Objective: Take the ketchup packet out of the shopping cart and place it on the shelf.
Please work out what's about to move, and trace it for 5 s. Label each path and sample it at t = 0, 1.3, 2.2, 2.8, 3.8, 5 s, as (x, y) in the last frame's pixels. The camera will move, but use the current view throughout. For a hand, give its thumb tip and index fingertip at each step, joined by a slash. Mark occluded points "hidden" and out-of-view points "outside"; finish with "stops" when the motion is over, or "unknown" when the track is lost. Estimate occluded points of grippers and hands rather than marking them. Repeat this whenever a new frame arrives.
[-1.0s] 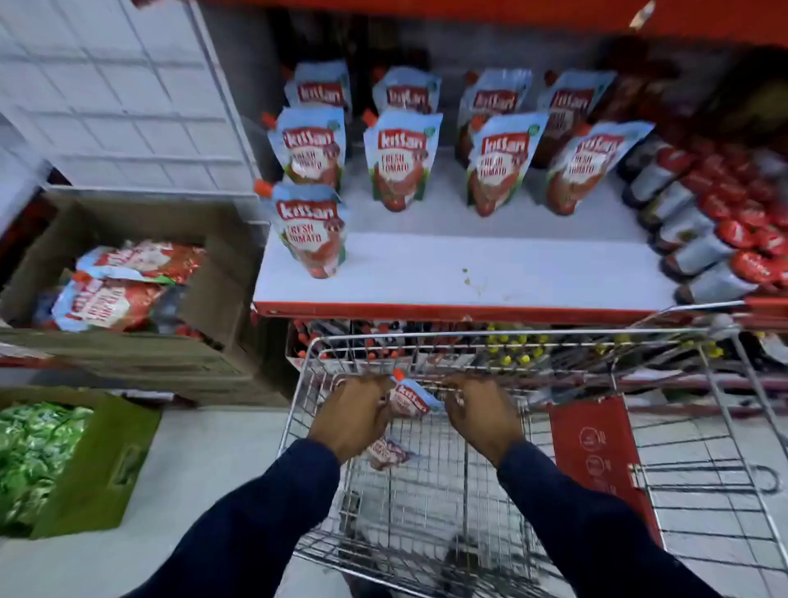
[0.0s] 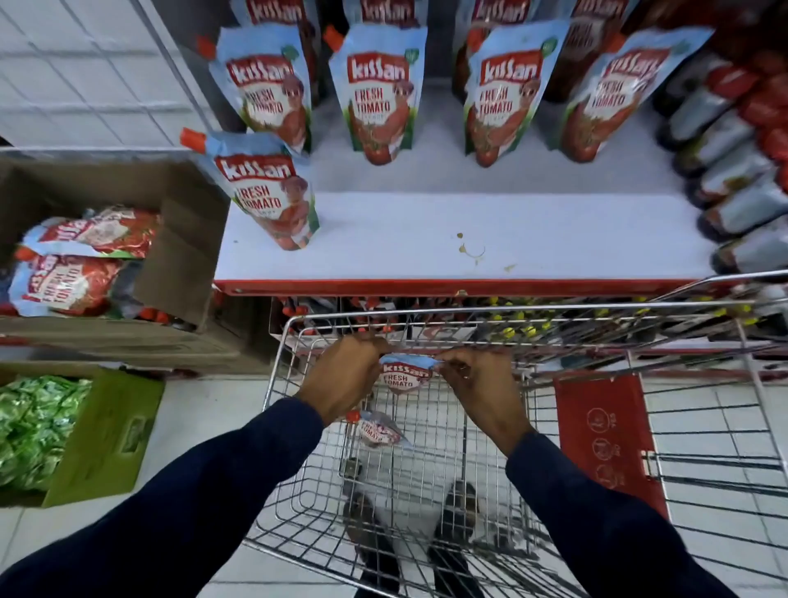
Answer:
Kissan tomato ketchup pouch: (404, 374) (380, 176) (386, 189) (382, 185) stops
Kissan tomato ketchup pouch: (378, 430) (378, 430) (378, 430) (378, 430) (394, 432) (559, 182)
left hand: (376, 360)/(390, 357) (355, 133)/(350, 98) (355, 156)/(358, 105) (321, 387)/(332, 365) (360, 411)/(371, 406) (526, 138)/(517, 132)
right hand: (439, 364)/(432, 361) (428, 123)/(424, 122) (438, 151)/(431, 119) (424, 349)/(416, 340) (433, 419)/(423, 411) (623, 129)/(611, 123)

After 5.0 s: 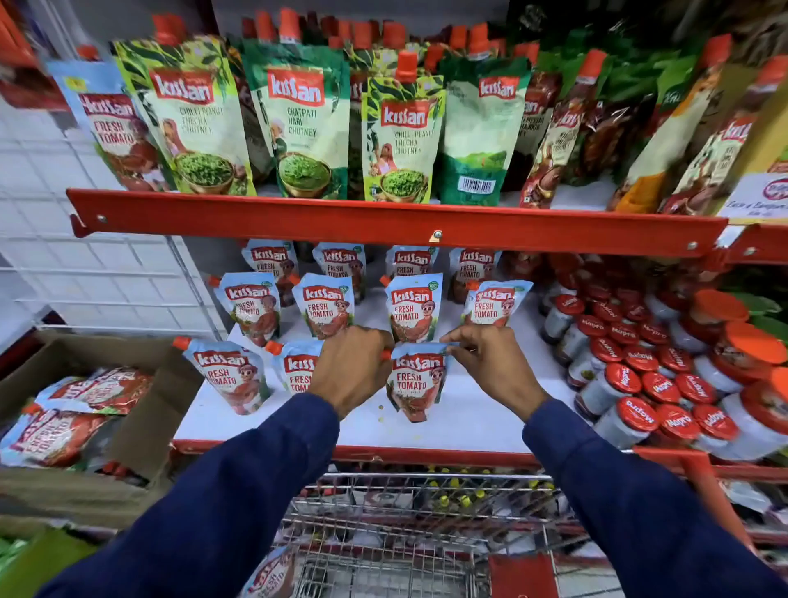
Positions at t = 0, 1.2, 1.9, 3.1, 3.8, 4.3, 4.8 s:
Kissan tomato ketchup pouch: (416, 380) (417, 379) (426, 393) stops
Kissan tomato ketchup pouch: (271, 576) (271, 576) (271, 576) (321, 548) (500, 422) (517, 380) (509, 382)
left hand: (391, 351)/(389, 346) (394, 359)/(393, 336) (229, 563)/(232, 550) (283, 538)/(294, 517) (472, 389)/(471, 369) (505, 346)/(507, 326) (494, 348)/(498, 332)
right hand: (452, 349)/(445, 344) (444, 353)/(446, 337) (314, 528)/(318, 512) (343, 527)/(336, 510) (550, 389)/(540, 374) (562, 350)/(554, 341) (549, 351)/(540, 344)

